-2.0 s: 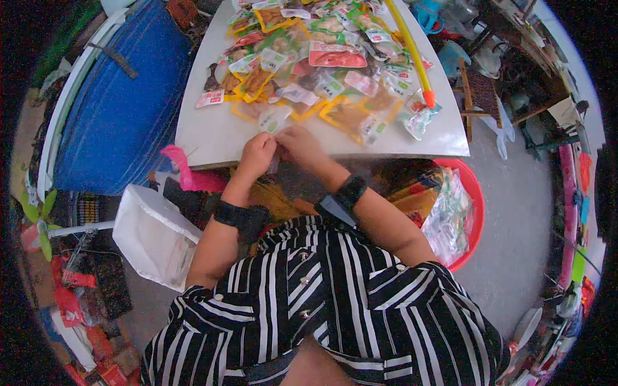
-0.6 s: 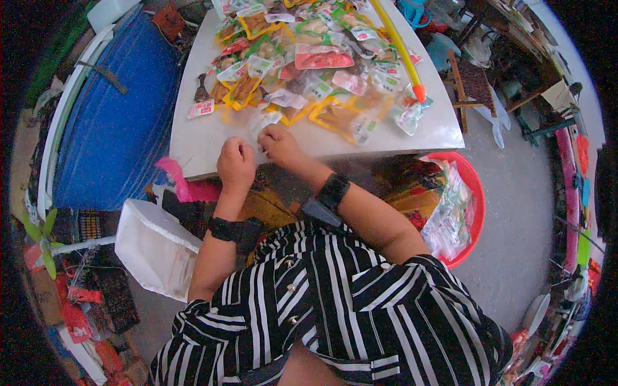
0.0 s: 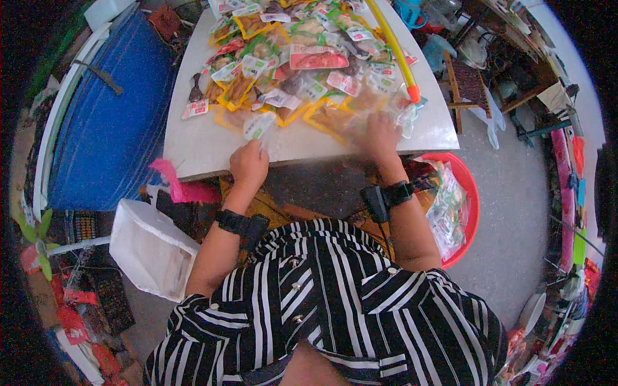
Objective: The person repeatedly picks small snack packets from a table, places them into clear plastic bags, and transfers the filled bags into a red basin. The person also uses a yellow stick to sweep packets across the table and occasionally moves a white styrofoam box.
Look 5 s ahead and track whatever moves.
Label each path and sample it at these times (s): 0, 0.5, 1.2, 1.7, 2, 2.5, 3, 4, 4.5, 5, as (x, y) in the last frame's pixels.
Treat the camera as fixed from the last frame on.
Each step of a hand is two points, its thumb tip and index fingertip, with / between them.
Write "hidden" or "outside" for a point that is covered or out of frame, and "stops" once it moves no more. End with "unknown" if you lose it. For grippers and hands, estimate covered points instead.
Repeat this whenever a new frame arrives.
clear plastic bag: (243, 133) (245, 128) (247, 130) (245, 130) (242, 129) (243, 134) (224, 135) stops
yellow-edged snack packet: (336, 122) (332, 124) (320, 123) (316, 136) (298, 139) (252, 132) (221, 133) stops
yellow-edged snack packet: (245, 122) (245, 122) (245, 122) (245, 122) (245, 122) (245, 122) (251, 117) (262, 108) (297, 131) (286, 128)
left hand: (263, 149)/(257, 146) (266, 145)/(261, 143) (265, 143)/(263, 145) (270, 145)/(265, 133) (269, 147)/(264, 132) (264, 144)/(261, 131) (248, 153)/(244, 141) (231, 149)/(227, 141) (255, 147)/(253, 139) (258, 146)/(255, 141)
right hand: (354, 133)/(371, 121) (352, 132)/(356, 125) (336, 132)/(334, 121) (346, 143)/(348, 130) (325, 136)/(322, 134) (271, 134)/(265, 127) (258, 134)/(258, 133) (276, 119)/(275, 115) (332, 139)/(328, 125) (298, 146)/(287, 138)

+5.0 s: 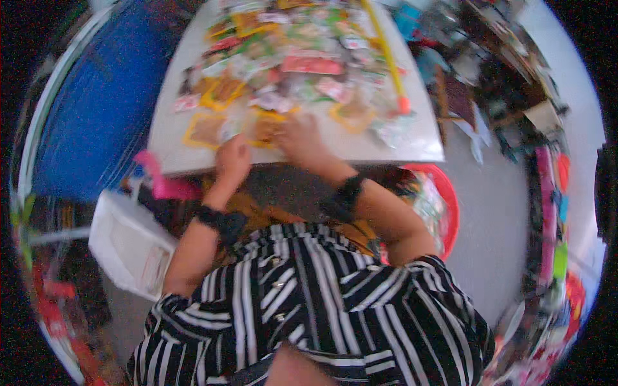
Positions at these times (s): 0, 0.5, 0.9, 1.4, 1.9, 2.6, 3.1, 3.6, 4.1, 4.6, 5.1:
clear plastic bag: (212, 131) (215, 132) (216, 134) (220, 135) (221, 140) (243, 151) (343, 191) (423, 215) (419, 195) (430, 199) (430, 199)
yellow-edged snack packet: (210, 130) (211, 132) (213, 132) (216, 134) (216, 130) (232, 141) (351, 181) (426, 210) hidden hidden hidden
yellow-edged snack packet: (275, 129) (296, 128) (273, 153) (254, 151) (217, 156) (226, 155) (345, 193) (424, 220) hidden hidden hidden
left hand: (245, 146)/(243, 141) (243, 156)/(240, 146) (244, 143)/(242, 139) (253, 144)/(250, 141) (253, 156)/(250, 150) (242, 181)/(246, 166) (252, 213)/(250, 199) (243, 217)/(241, 208) (217, 216)/(215, 208) (141, 253)/(133, 251) (144, 257)/(143, 258)
right hand: (285, 149)/(275, 140) (313, 137)/(312, 136) (298, 149)/(293, 143) (270, 145)/(265, 145) (262, 156)/(263, 152) (245, 172)/(243, 165) (331, 176)/(325, 176) (449, 226)/(446, 225) (431, 200)/(432, 201) (407, 190)/(409, 185) (406, 189)/(408, 184)

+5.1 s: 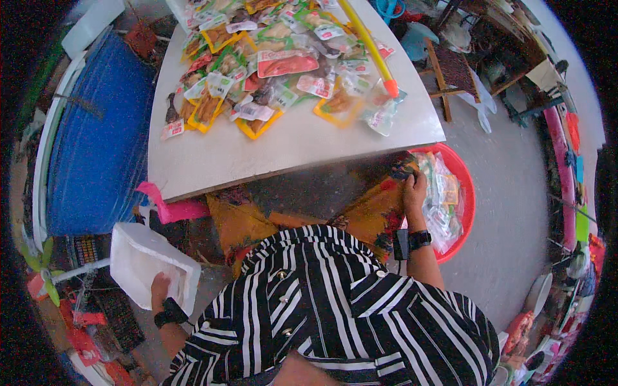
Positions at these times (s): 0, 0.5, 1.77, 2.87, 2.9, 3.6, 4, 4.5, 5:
clear plastic bag: hidden hidden (154, 277) (240, 160) (240, 161) (231, 155) (225, 148) stops
dark snack packet with white label: (255, 107) (255, 107) (255, 107) (255, 107) (255, 107) (255, 107) (257, 101) (259, 124) (262, 126)
left hand: (165, 278)/(164, 278) (153, 271)/(154, 273) (150, 274)/(151, 275) (238, 158)/(241, 156) (239, 159)/(240, 157) (232, 159)/(228, 155) (236, 157)/(231, 149) (239, 151)/(235, 144) (241, 151)/(239, 146)
right hand: (411, 176)/(412, 170) (412, 174)/(414, 169) (417, 168)/(421, 163) (244, 166)/(244, 159) (244, 167)/(244, 160) (243, 152)/(245, 148) (264, 116)/(268, 110) (258, 166)/(255, 160) (274, 100)/(282, 94)

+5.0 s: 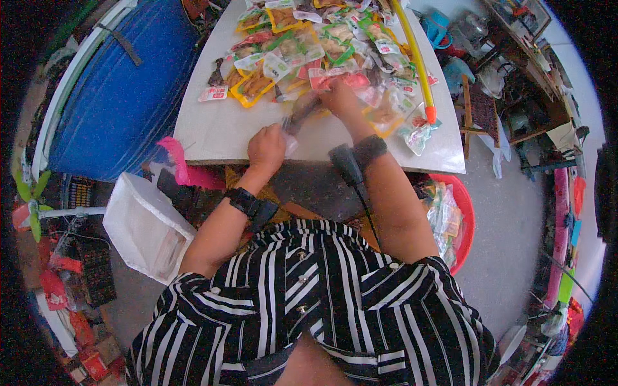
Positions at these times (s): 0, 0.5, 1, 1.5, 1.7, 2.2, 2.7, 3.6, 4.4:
clear plastic bag: (266, 127) (265, 127) (265, 128) (266, 127) (263, 125) (253, 125) (242, 123) (245, 120) (249, 121)
dark snack packet with white label: (302, 116) (321, 136) (325, 140) (307, 127) (268, 125) (253, 122) (240, 122) (244, 120) (246, 118)
dark snack packet with white label: hidden hidden hidden hidden hidden hidden hidden (308, 73) (336, 148)
left hand: (279, 133)/(277, 128) (281, 134)/(277, 129) (282, 135)/(277, 134) (287, 138)/(284, 133) (287, 139)/(284, 136) (278, 138)/(278, 134) (278, 146)/(277, 143) (284, 140)/(281, 139) (299, 151)/(301, 139)
right hand: (322, 94)/(330, 90) (348, 130)/(350, 136) (355, 132)/(359, 137) (326, 146)/(334, 138) (295, 140)/(300, 141) (288, 142)/(292, 143) (298, 99)/(302, 94) (321, 79)/(322, 76) (365, 153)/(362, 152)

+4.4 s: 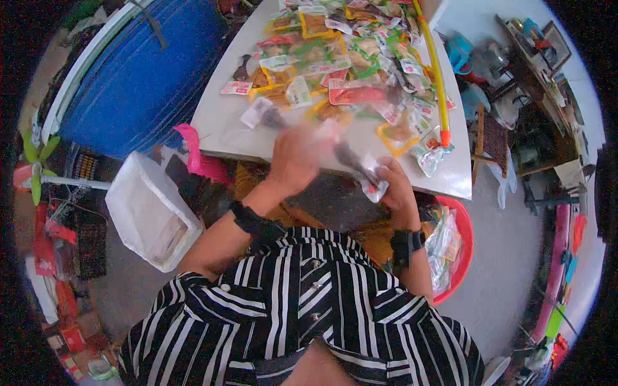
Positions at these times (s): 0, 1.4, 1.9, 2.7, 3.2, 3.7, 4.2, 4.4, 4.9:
clear plastic bag: (270, 120) (274, 125) (267, 132) (277, 130) (313, 204) (451, 231) (446, 242) (442, 240) hidden
dark snack packet with white label: (267, 117) (271, 120) (270, 124) (275, 125) (313, 201) (453, 227) hidden hidden hidden
dark snack packet with white label: (351, 159) (328, 160) (267, 140) (275, 133) (313, 208) (444, 240) hidden hidden hidden
left hand: (315, 157)/(319, 145) (304, 153)/(298, 154) (297, 162)/(297, 160) (274, 156)/(279, 146) (293, 175)/(302, 169) (284, 189)/(286, 184) (259, 188)/(260, 183) (230, 188)/(230, 184) (157, 218)/(147, 210)
right hand: (379, 167)/(376, 166) (346, 178)/(352, 168) (306, 167)/(307, 166) (324, 164)/(323, 158) (328, 197)/(333, 186) (469, 247)/(468, 243) (458, 263)/(457, 264) (441, 243)/(440, 243) (427, 214)/(429, 207)

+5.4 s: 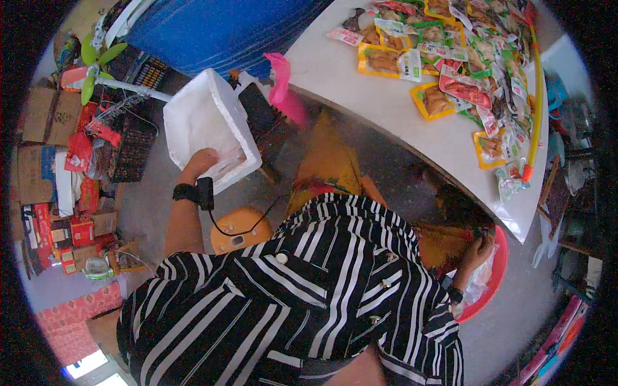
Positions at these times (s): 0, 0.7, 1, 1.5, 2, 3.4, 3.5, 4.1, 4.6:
clear plastic bag: hidden (209, 130) (268, 57) (382, 74) (380, 85) (384, 77) (382, 78) stops
yellow-edged snack packet: (436, 101) (436, 101) (436, 101) (436, 101) (436, 101) (435, 96) (427, 109) (419, 123) (428, 116)
left hand: (218, 159)/(215, 155) (195, 115)/(199, 114) (290, 68)/(289, 70) (388, 99)/(380, 97) (386, 93)/(385, 99) (384, 101)/(383, 94) (385, 104)/(384, 96) (391, 108)/(386, 102) (391, 111)/(387, 100)
right hand: (479, 237)/(485, 232) (494, 238)/(499, 235) (483, 188)/(488, 178) (404, 107)/(403, 107) (386, 103)/(393, 100) (419, 105)/(427, 100) (410, 122)/(418, 110) (422, 134)/(420, 116) (439, 136)/(439, 129)

